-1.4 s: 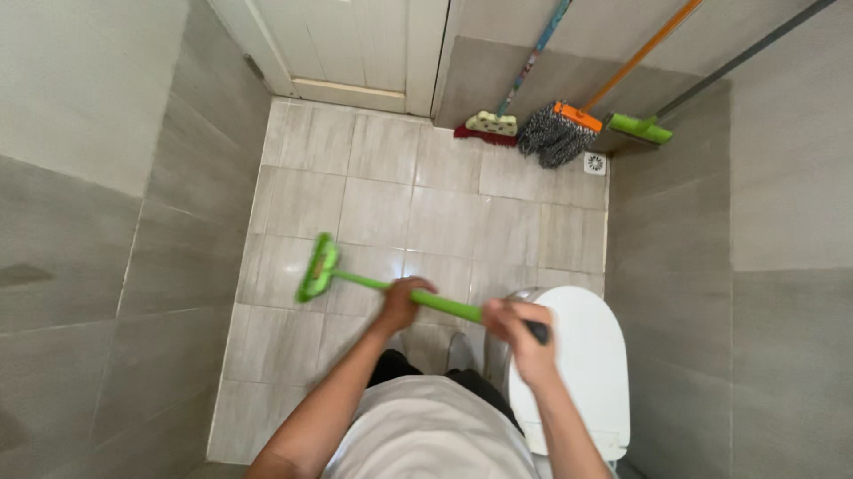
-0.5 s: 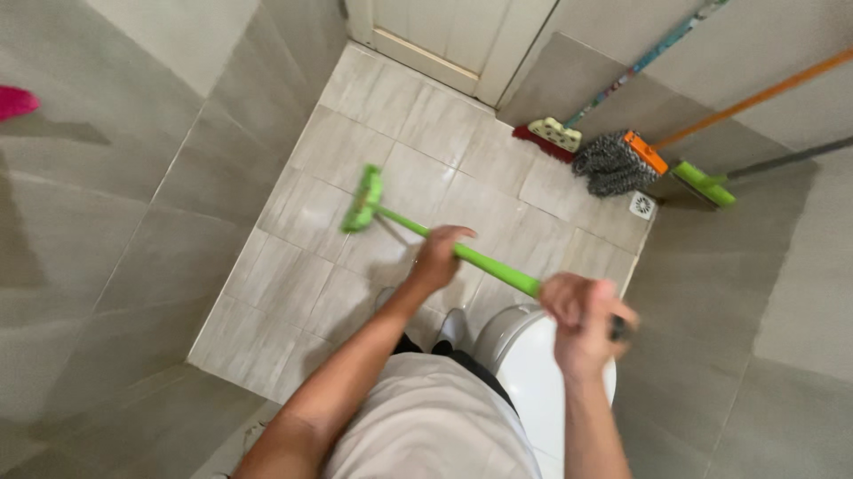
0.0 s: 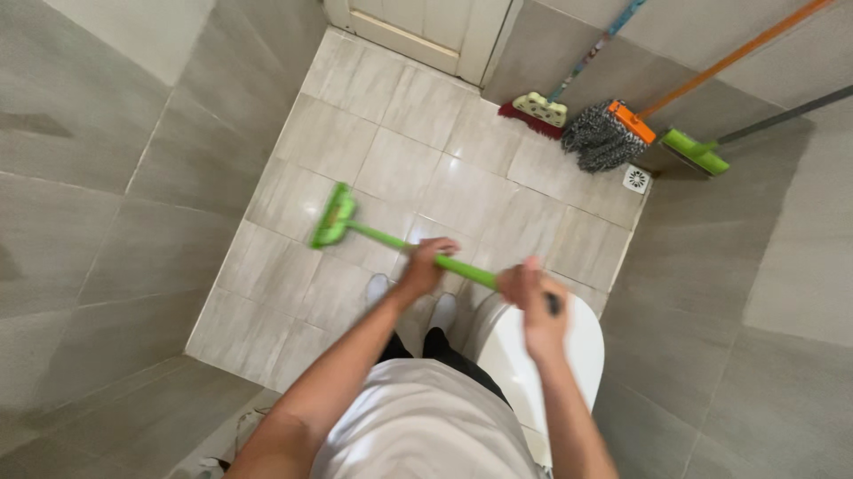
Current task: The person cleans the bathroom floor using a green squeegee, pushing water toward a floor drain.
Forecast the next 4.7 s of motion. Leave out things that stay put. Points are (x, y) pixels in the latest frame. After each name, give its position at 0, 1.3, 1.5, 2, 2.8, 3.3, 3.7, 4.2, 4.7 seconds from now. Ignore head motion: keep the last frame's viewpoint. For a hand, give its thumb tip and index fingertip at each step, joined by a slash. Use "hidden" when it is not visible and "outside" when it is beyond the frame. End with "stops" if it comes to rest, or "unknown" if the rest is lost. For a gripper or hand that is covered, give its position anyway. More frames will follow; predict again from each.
green long-handled floor broom: (446, 263) (486, 286) (478, 268) (419, 236) (444, 270) (437, 204) (457, 189) (548, 215) (486, 155)
left hand: (445, 256)/(457, 245) (480, 285)/(487, 280) (491, 272)/(497, 273) (429, 241)/(436, 235) (473, 275)/(472, 275) (436, 220)/(438, 202) (453, 201)/(453, 182) (553, 231)/(544, 236) (475, 182)/(485, 178)
right hand: (533, 263)/(510, 297) (591, 320)/(572, 359) (499, 296)/(494, 327) (543, 297)/(499, 333) (419, 286)/(427, 322) (506, 217)/(495, 251) (539, 187)/(535, 220) (571, 219)/(572, 262) (602, 172)/(559, 207)

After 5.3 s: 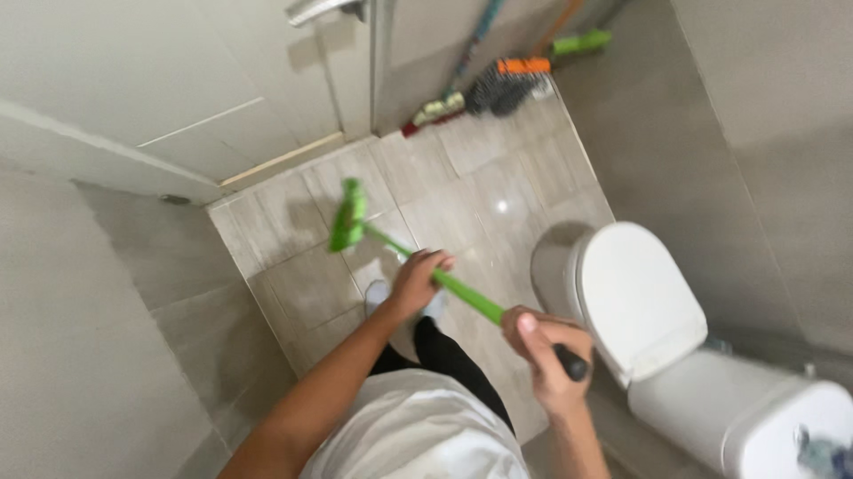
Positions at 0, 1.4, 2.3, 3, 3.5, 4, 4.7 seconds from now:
green long-handled floor broom: (444, 278) (448, 345) (372, 288) (417, 400) outside (409, 450) (444, 412)
left hand: (443, 275)/(445, 267) (458, 324)/(457, 325) (386, 282)/(393, 276) (432, 398)/(433, 395) (400, 438)/(407, 433) outside outside
right hand: (525, 320)/(527, 360) (464, 413)/(470, 443) (405, 347)/(382, 378) outside (382, 458)/outside (384, 418)/(397, 419) (421, 365)/(416, 372)

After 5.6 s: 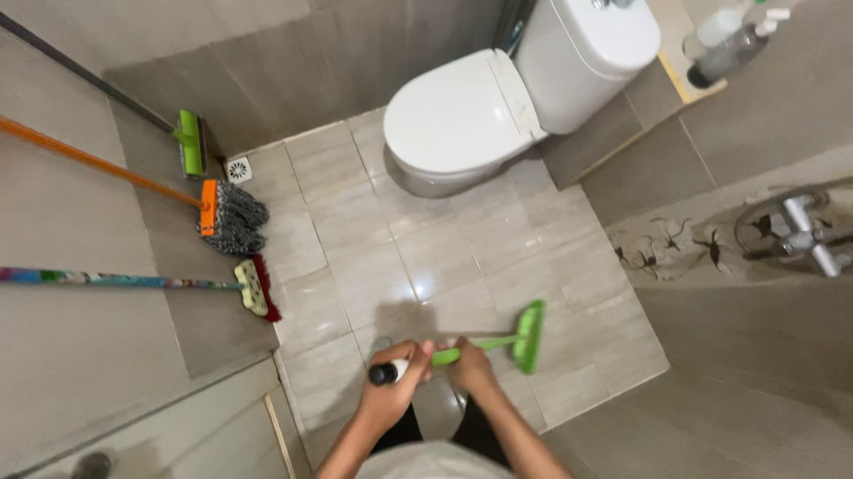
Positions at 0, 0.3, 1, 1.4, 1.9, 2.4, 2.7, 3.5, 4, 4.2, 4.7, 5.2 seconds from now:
green long-handled floor broom: (450, 355) (386, 336) (441, 473) outside (467, 419) (387, 385) (320, 356) outside (447, 478) (424, 447) (366, 360) (305, 317)
left hand: (428, 347)/(423, 376) (413, 392)/(391, 404) outside outside outside (366, 408)/(326, 424) (340, 439)/(322, 454) outside outside (399, 468)/outside (329, 350)/(304, 375) (326, 399)/(280, 409)
right hand: (444, 355)/(455, 351) (377, 338)/(389, 343) (435, 448)/(436, 441) (424, 443)/(425, 434) (428, 412)/(435, 407) (388, 381)/(406, 363) (322, 363)/(329, 336) (443, 466)/(452, 459) (434, 462)/(445, 448) (414, 438)/(420, 430) (372, 364)/(381, 355) (306, 308)/(316, 319)

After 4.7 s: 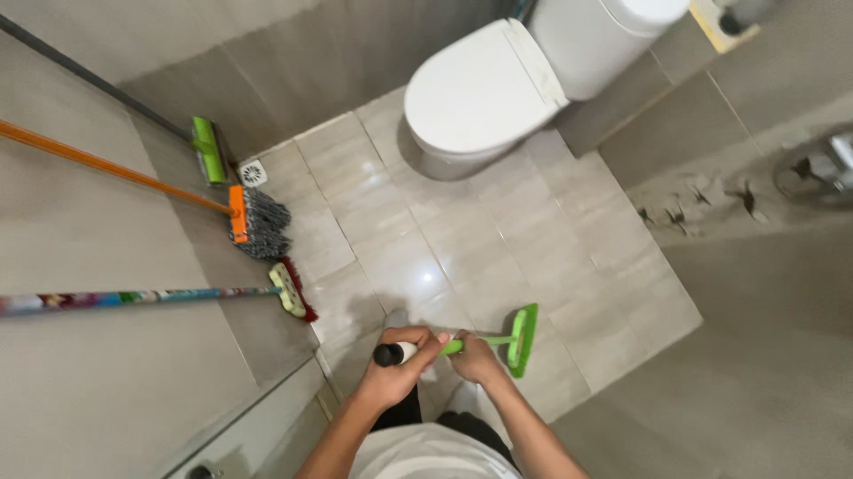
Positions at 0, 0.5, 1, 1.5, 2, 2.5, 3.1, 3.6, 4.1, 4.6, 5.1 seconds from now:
green long-handled floor broom: (456, 346) (420, 307) (557, 404) (581, 438) (519, 410) (438, 295) (438, 284) (555, 407) (572, 424) (604, 396) (595, 300)
left hand: (445, 337)/(422, 364) (484, 380)/(440, 394) (589, 451)/(546, 463) outside (545, 451)/(495, 466) (449, 310)/(424, 332) (461, 311)/(407, 326) (567, 418)/(540, 434) outside (624, 412)/(598, 432) (716, 358)/(667, 378)
right hand: (449, 352)/(454, 342) (402, 300)/(413, 310) (521, 397)/(528, 383) (508, 417)/(516, 414) (492, 404)/(494, 389) (424, 306)/(437, 301) (421, 294)/(430, 280) (525, 400)/(538, 393) (525, 407)/(528, 411) (568, 385)/(575, 390) (550, 290)/(551, 293)

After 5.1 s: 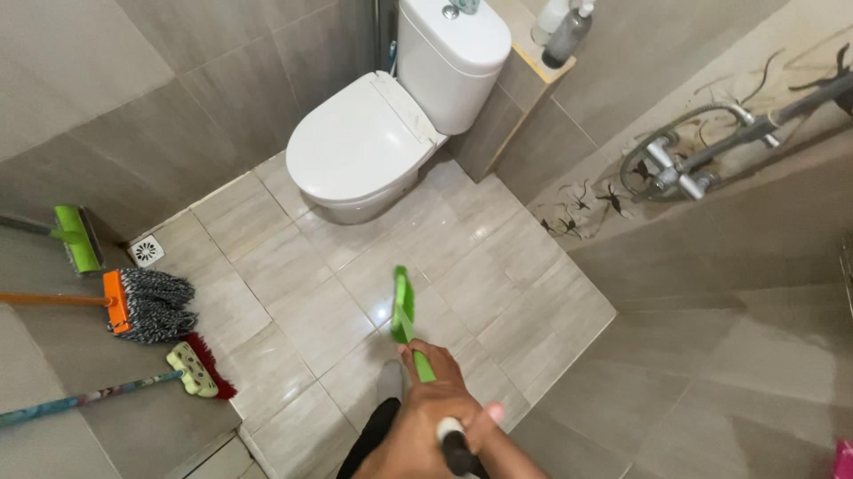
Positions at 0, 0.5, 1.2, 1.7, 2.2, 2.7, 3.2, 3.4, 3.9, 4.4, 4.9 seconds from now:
green long-handled floor broom: (421, 362) (476, 331) (564, 334) (587, 347) (537, 370) (514, 357) (385, 383) (355, 390) (383, 399) (374, 430) (481, 468)
left hand: (495, 415)/(460, 444) (498, 358)/(463, 383) (636, 340)/(612, 380) (616, 359)/(596, 392) (597, 384)/(578, 425) (545, 366)/(524, 403) (431, 417)/(406, 453) (408, 452)/outside (360, 422)/(337, 457) outside outside
right hand: (400, 351)/(405, 353) (459, 334)/(463, 331) (520, 337)/(532, 347) (557, 348)/(557, 344) (508, 377)/(506, 368) (496, 368)/(498, 358) (375, 377)/(377, 370) (345, 377)/(355, 385) (393, 405)/(399, 392) (368, 433)/(375, 417) (463, 452)/(464, 441)

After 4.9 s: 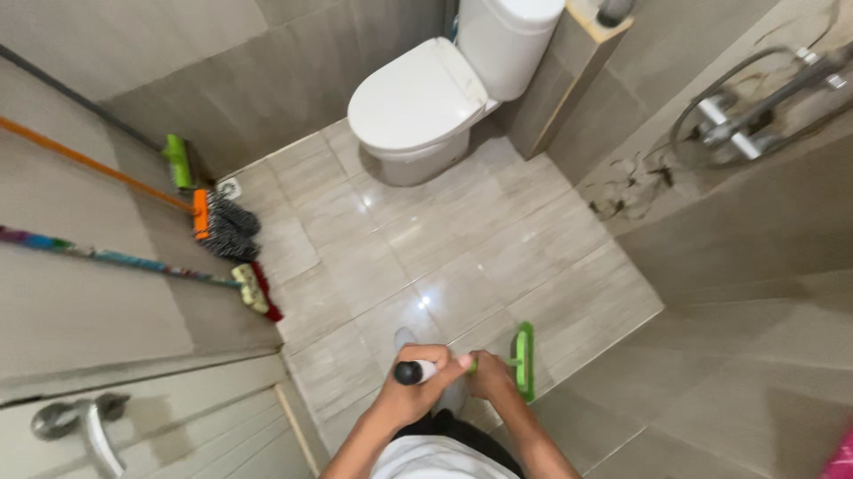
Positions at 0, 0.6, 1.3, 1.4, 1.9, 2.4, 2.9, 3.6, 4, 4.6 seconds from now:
green long-handled floor broom: (473, 365) (412, 362) (345, 276) (317, 261) (381, 319) (353, 345) (374, 403) (411, 379) (310, 275) (379, 303)
left hand: (466, 359)/(432, 379) (448, 434)/(400, 460) (307, 292)/(287, 313) (307, 285)/(270, 303) (322, 320)/(280, 337) (333, 384)/(285, 409) outside (357, 382)/(320, 405) (295, 293)/(254, 309) (312, 269)/(292, 294)
right hand: (462, 370)/(465, 364) (396, 344)/(409, 363) (344, 302)/(354, 315) (336, 290)/(346, 304) (367, 335)/(374, 335) (357, 364)/(358, 364) (369, 415)/(369, 404) (381, 374)/(386, 381) (328, 272)/(331, 290) (359, 314)/(368, 320)

